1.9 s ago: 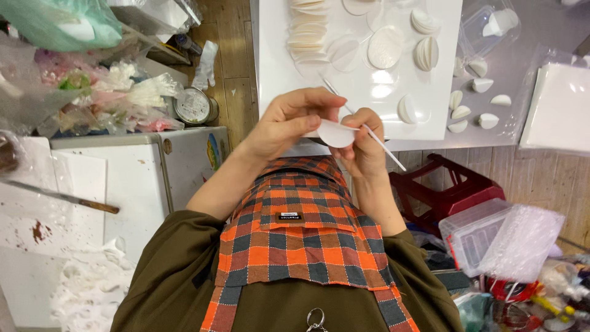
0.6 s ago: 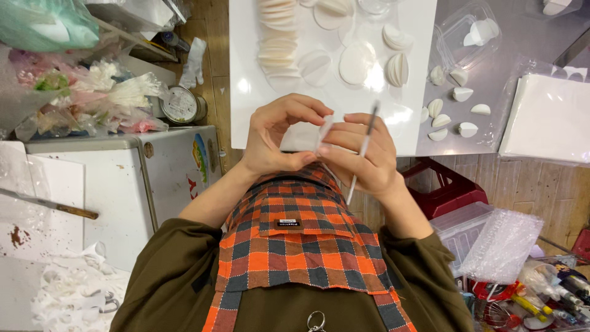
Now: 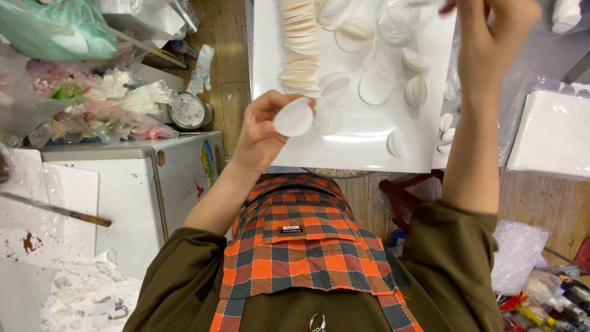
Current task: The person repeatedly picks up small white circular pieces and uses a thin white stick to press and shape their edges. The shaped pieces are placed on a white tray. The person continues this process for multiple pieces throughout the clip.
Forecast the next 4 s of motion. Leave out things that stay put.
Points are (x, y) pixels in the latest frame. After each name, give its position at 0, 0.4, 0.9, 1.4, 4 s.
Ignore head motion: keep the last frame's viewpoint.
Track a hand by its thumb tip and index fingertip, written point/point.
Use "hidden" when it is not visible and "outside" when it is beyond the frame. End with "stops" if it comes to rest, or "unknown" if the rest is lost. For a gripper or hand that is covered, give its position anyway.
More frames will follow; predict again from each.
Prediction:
thin white brush: (442, 3) (435, 167) (464, 153) hidden (410, 144)
folded white paper piece: (294, 117) (336, 146) (333, 139) (313, 98) (373, 133)
left hand: (274, 126)/(292, 106) (311, 148)/(333, 135) (313, 144)/(328, 128) (311, 115)/(289, 50) (341, 40)/(337, 36)
right hand: (469, 4)/(449, 17) (412, 185)/(386, 158) (399, 147)/(393, 133) outside/(455, 8) (382, 136)/(389, 137)

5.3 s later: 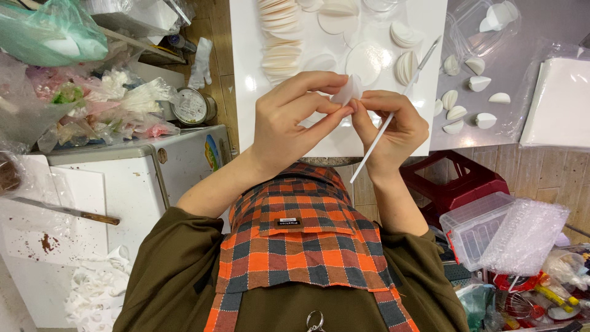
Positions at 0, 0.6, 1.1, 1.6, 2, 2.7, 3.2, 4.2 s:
thin white brush: (394, 111) (399, 118) (370, 122) (373, 106) (376, 106) (399, 117) (418, 116) (402, 97)
folded white paper piece: (348, 91) (342, 112) (325, 131) (333, 123) (330, 119) (336, 115) stops
folded white paper piece: hidden hidden hidden hidden hidden (358, 106) (373, 106) (359, 90)
left hand: (346, 113)/(339, 107) (337, 107)/(327, 77) (332, 136)/(323, 120) (294, 97)/(283, 92) (293, 89)/(281, 87) unknown
right hand: (354, 102)/(367, 102) (351, 113)/(364, 114) (337, 130)/(347, 126) (345, 112)/(356, 108) (346, 107)/(356, 102) (373, 112)/(374, 101) (388, 105)/(393, 100) (372, 85)/(381, 74)

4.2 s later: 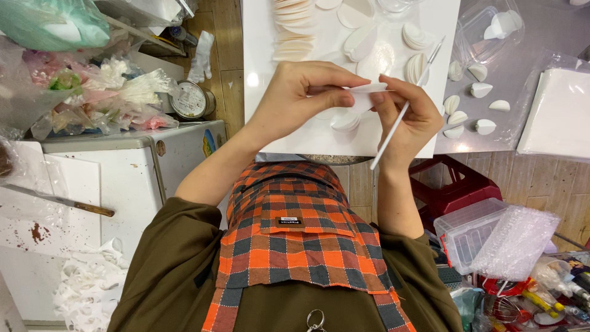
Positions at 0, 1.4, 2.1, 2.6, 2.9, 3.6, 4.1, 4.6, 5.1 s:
thin white brush: (407, 103) (393, 124) (400, 147) (410, 150) (416, 153) (436, 160) (419, 147) (371, 182) (389, 186)
folded white paper piece: (345, 122) (345, 122) (345, 122) (345, 122) (345, 122) (345, 122) (345, 122) (348, 163) (343, 158)
folded white paper piece: (365, 94) (354, 120) (349, 127) (310, 101) (299, 104) (336, 147) (311, 118) (306, 118) (344, 150)
left hand: (349, 97)/(361, 79) (345, 149)/(353, 144) (327, 150)/(335, 114) (298, 120)/(300, 96) (284, 119)/(291, 97) (308, 145)/(334, 134) (294, 122)/(310, 107) (288, 123)/(299, 107) (324, 162)/(334, 140)
right hand: (378, 90)/(387, 79) (363, 124)/(371, 115) (332, 145)/(349, 135) (461, 18)/(432, 14) unknown

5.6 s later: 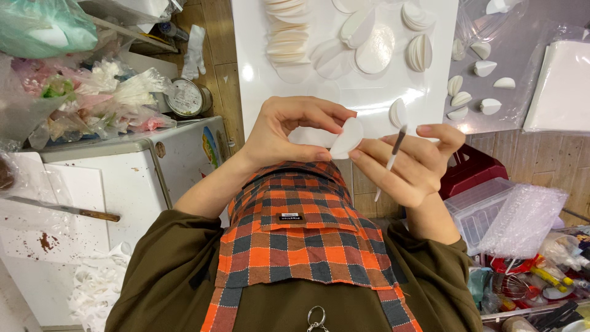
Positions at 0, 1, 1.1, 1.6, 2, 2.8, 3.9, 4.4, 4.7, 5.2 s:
thin white brush: (391, 162) (382, 127) (393, 120) outside (463, 41) (407, 151) (407, 133) (395, 124) (393, 124) (388, 117)
folded white paper piece: (347, 138) (341, 118) (340, 111) (318, 108) (298, 99) (312, 104) (373, 139) (361, 128) (360, 127) (356, 120)
white paper circle: outside outside outside outside outside outside outside outside (349, 0) (349, 10)
left hand: (328, 156)/(336, 131) (334, 119)/(331, 102) (333, 114)/(327, 105) (308, 101)/(312, 87) (290, 90)/(292, 77) (305, 91)/(310, 79) unknown
right hand: (361, 152)/(354, 150) (345, 126)/(354, 105) (348, 115)/(358, 99) outside unknown

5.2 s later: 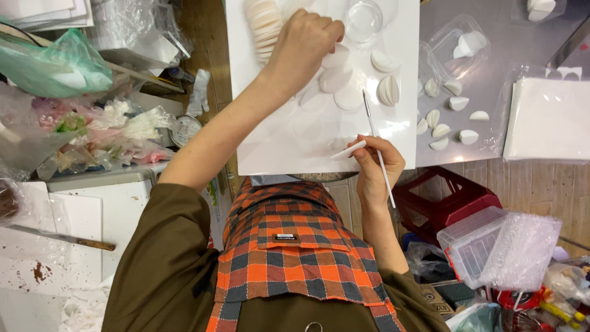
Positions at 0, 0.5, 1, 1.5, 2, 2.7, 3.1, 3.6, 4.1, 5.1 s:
thin white brush: (378, 148) (385, 128) (379, 111) (377, 113) (377, 118) (377, 132) (374, 128) (362, 126) (363, 125) (358, 135)
folded white paper piece: (348, 150) (350, 131) (339, 102) (337, 106) (333, 114) (334, 133) (333, 135) (323, 123) (325, 116) (326, 143)
white paper circle: (336, 55) (326, 72) (335, 100) hidden hidden hidden hidden hidden hidden hidden
left hand: (330, 41)/(331, 42) (325, 61)/(320, 58) (327, 109)/(316, 112) (328, 115)/(319, 119) (328, 116)/(326, 104) (330, 128)/(318, 108) (330, 137)/(322, 114) (323, 118)/(318, 105) (331, 119)/(324, 107) (319, 121)/(326, 116)
right hand: (355, 149)/(362, 138) (359, 129)/(370, 124) (347, 103)/(356, 97) (343, 104)/(354, 99) (341, 113)/(353, 110) (335, 131)/(350, 129) (329, 145)/(346, 134) (330, 138)/(342, 126) (331, 131)/(343, 125) (337, 142)/(348, 140)

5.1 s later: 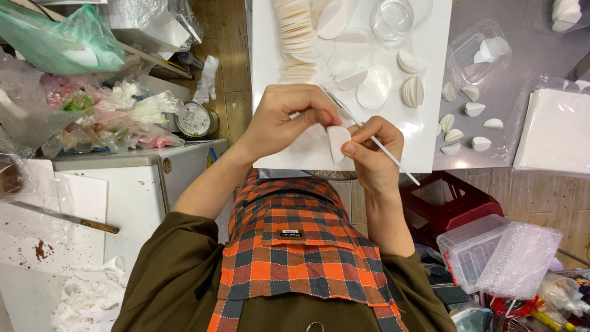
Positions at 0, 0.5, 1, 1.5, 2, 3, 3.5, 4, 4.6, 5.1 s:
thin white brush: (371, 136) (380, 134) (374, 133) (356, 145) (360, 142) (358, 150) (368, 185) (404, 176) (461, 157) (356, 132)
folded white paper piece: (338, 143) (349, 139) (335, 136) (326, 148) (326, 147) (324, 156) (336, 181) (400, 161) (406, 141) (406, 141)
left hand: (334, 120)/(341, 115) (341, 155)/(345, 126) (331, 155)/(330, 140) (320, 186)/(312, 144) (327, 179)/(324, 141) (326, 173)/(324, 146) (343, 200)/(345, 173) (286, 123)/(278, 111) (275, 107)/(265, 94) (282, 120)/(274, 119)
right hand: (348, 142)/(360, 140) (354, 146)/(369, 137) (342, 144)/(360, 135) (327, 162)/(344, 149) (331, 159)/(351, 147) (329, 170)/(346, 153) (333, 196)/(358, 187) (397, 149)/(410, 156) (458, 164)/(447, 144) (320, 133)/(327, 118)

